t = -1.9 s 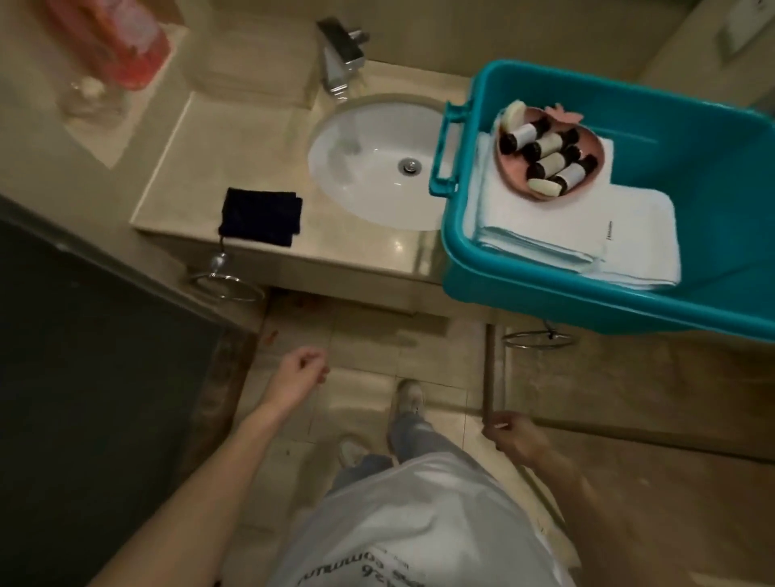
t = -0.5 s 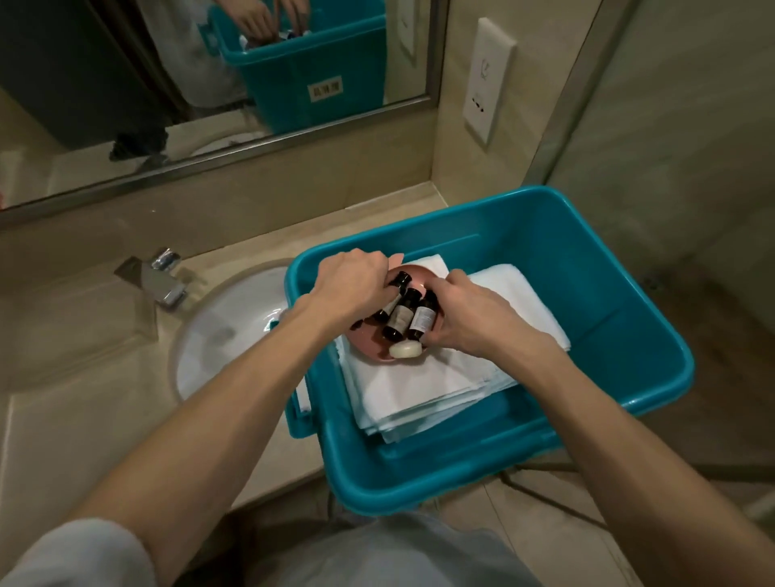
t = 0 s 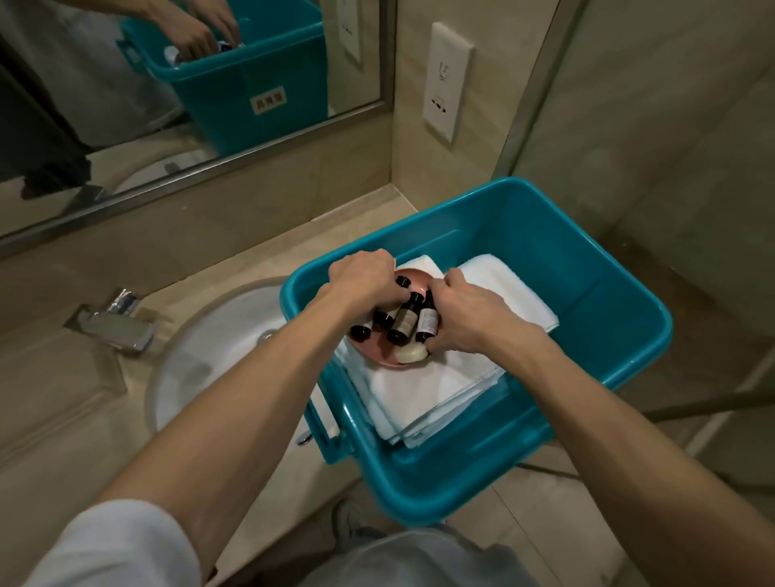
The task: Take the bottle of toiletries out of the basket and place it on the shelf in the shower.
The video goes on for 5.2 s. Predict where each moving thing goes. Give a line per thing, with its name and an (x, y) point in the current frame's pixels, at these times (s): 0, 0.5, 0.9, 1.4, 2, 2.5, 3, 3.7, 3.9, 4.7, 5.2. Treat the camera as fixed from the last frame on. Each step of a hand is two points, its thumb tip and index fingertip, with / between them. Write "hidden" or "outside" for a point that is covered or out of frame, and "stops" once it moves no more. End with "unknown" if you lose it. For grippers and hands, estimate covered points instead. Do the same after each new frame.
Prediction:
small dark bottle with white label: (427, 318) (474, 289) (573, 319) outside outside outside outside outside outside outside outside
small dark bottle with beige label: (390, 305) (434, 266) (555, 320) outside hidden outside outside outside outside outside outside
left hand: (408, 286)/(384, 281) (447, 258)/(429, 262) (585, 320)/(578, 308) outside unknown
right hand: (425, 345)/(436, 297) (461, 328)/(479, 266) (560, 346)/(582, 301) outside unknown

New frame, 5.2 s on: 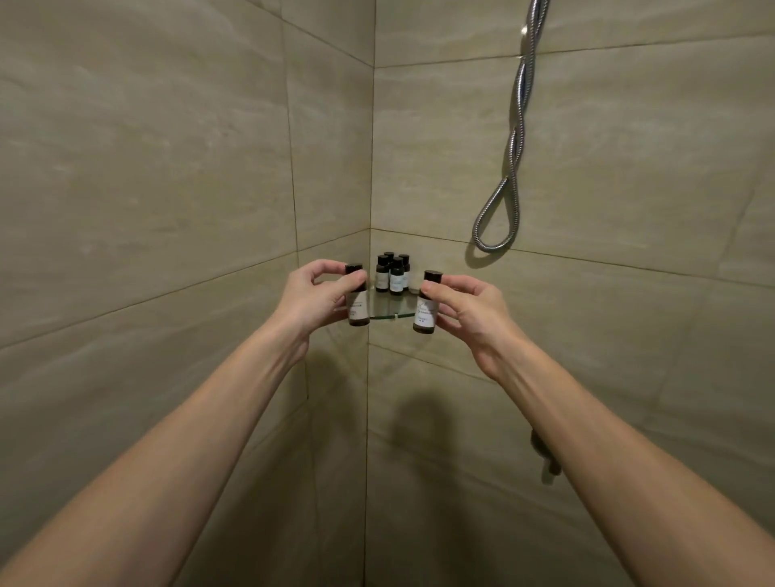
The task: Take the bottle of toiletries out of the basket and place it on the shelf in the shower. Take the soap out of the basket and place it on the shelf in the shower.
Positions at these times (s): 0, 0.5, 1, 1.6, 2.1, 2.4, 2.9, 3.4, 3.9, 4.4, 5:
small dark bottle with white label: (427, 303) (400, 290) (397, 287) (393, 287) (392, 282) (393, 281) (394, 281) (393, 284) (393, 284) hidden hidden
small dark bottle with beige label: (357, 295) (365, 283) (373, 283) (375, 284) (376, 278) (377, 278) (377, 277) (371, 278) (379, 288) hidden hidden
left hand: (365, 273)/(352, 269) (371, 264)/(364, 263) (381, 269)/(373, 266) (381, 289)/(372, 274) (378, 288)/(370, 273) (380, 288)/(370, 275) (381, 290)/(370, 279) (371, 278)/(368, 270) (419, 426)/(415, 424) outside outside
right hand: (419, 285)/(432, 281) (393, 277)/(405, 273) (391, 276)/(399, 272) (382, 287)/(397, 281) (383, 291)/(394, 301) (382, 288)/(396, 299) (384, 289)/(397, 301) (397, 293)/(405, 300) (451, 417)/(453, 421) outside outside

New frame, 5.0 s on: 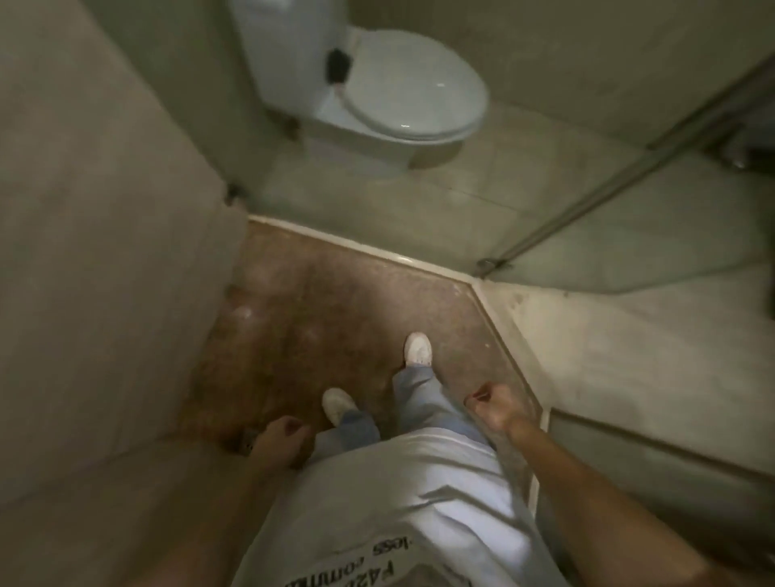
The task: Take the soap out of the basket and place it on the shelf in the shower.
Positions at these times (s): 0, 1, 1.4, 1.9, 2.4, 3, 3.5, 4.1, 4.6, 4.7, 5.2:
left hand: (308, 429)/(306, 431) (543, 316)/(532, 316) (667, 266)/(661, 269) outside outside outside outside outside outside outside outside
right hand: (465, 401)/(471, 408) (686, 406)/(675, 410) (746, 373)/(733, 373) outside/(771, 400) outside outside outside outside outside outside outside

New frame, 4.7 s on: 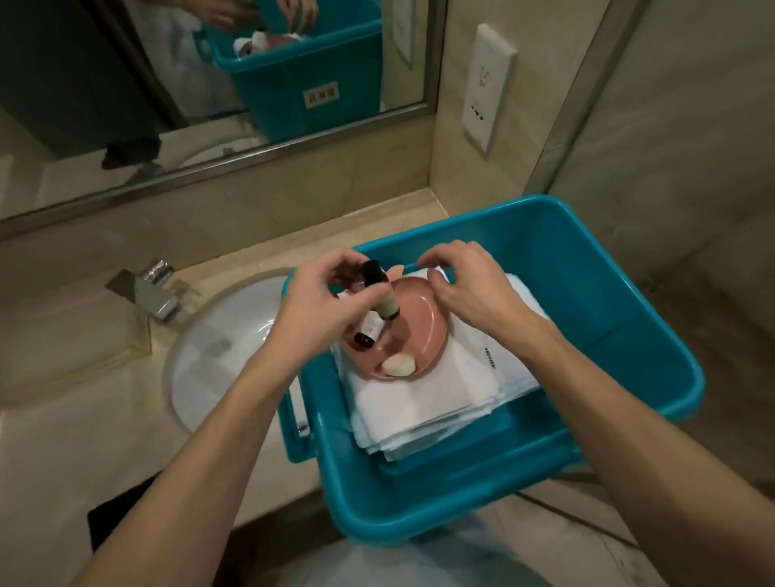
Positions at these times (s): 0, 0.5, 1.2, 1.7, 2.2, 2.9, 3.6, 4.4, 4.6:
small dark bottle with beige label: (380, 290) (298, 302) (312, 310) (401, 345) hidden hidden hidden hidden hidden
small dark bottle with white label: (369, 328) (368, 326) (392, 311) (480, 372) hidden hidden hidden hidden hidden
left hand: (389, 291)/(376, 276) (304, 283)/(303, 271) (325, 285)/(324, 281) (427, 322)/(421, 298) unknown
right hand: (434, 270)/(419, 262) (368, 311)/(385, 318) (394, 301)/(399, 312) (502, 360)/(504, 355) unknown

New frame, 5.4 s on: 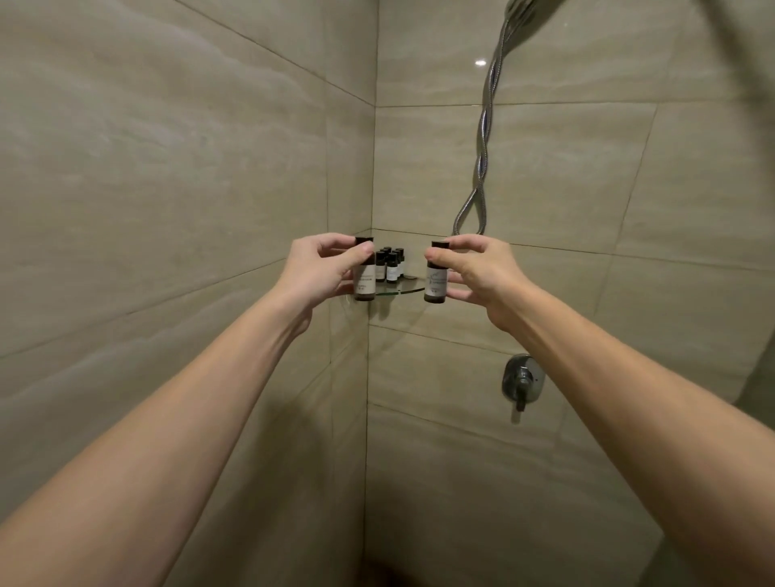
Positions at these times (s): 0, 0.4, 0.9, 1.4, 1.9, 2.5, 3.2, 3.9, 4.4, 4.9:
small dark bottle with beige label: (364, 270) (379, 259) (377, 268) (371, 271) (373, 272) (374, 270) (375, 271) (376, 276) hidden hidden
small dark bottle with white label: (436, 274) (428, 258) (399, 270) (387, 272) (389, 273) (385, 270) (385, 270) (389, 277) hidden hidden
left hand: (372, 247)/(362, 245) (385, 244)/(378, 243) (382, 255)/(380, 252) (374, 259)/(372, 256) (375, 279)/(368, 270) (375, 276)/(370, 273) (376, 279)/(370, 275) (410, 367)/(406, 360) outside outside
right hand: (425, 254)/(435, 250) (418, 244)/(428, 242) (393, 262)/(401, 260) (383, 262)/(390, 261) (387, 287)/(392, 284) (378, 281)/(390, 288) (379, 282)/(389, 287) (434, 356)/(442, 355) outside outside

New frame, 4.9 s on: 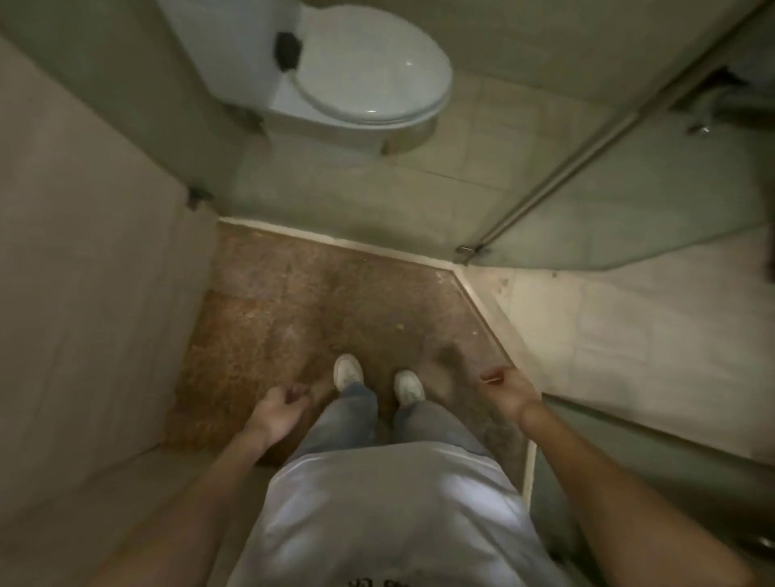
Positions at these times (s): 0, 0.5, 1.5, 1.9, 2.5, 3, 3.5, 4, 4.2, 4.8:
left hand: (309, 395)/(309, 396) (376, 307)/(369, 303) (668, 277)/(667, 284) outside outside outside outside outside outside outside
right hand: (473, 388)/(478, 388) (488, 446)/(491, 450) outside outside outside outside outside outside outside outside

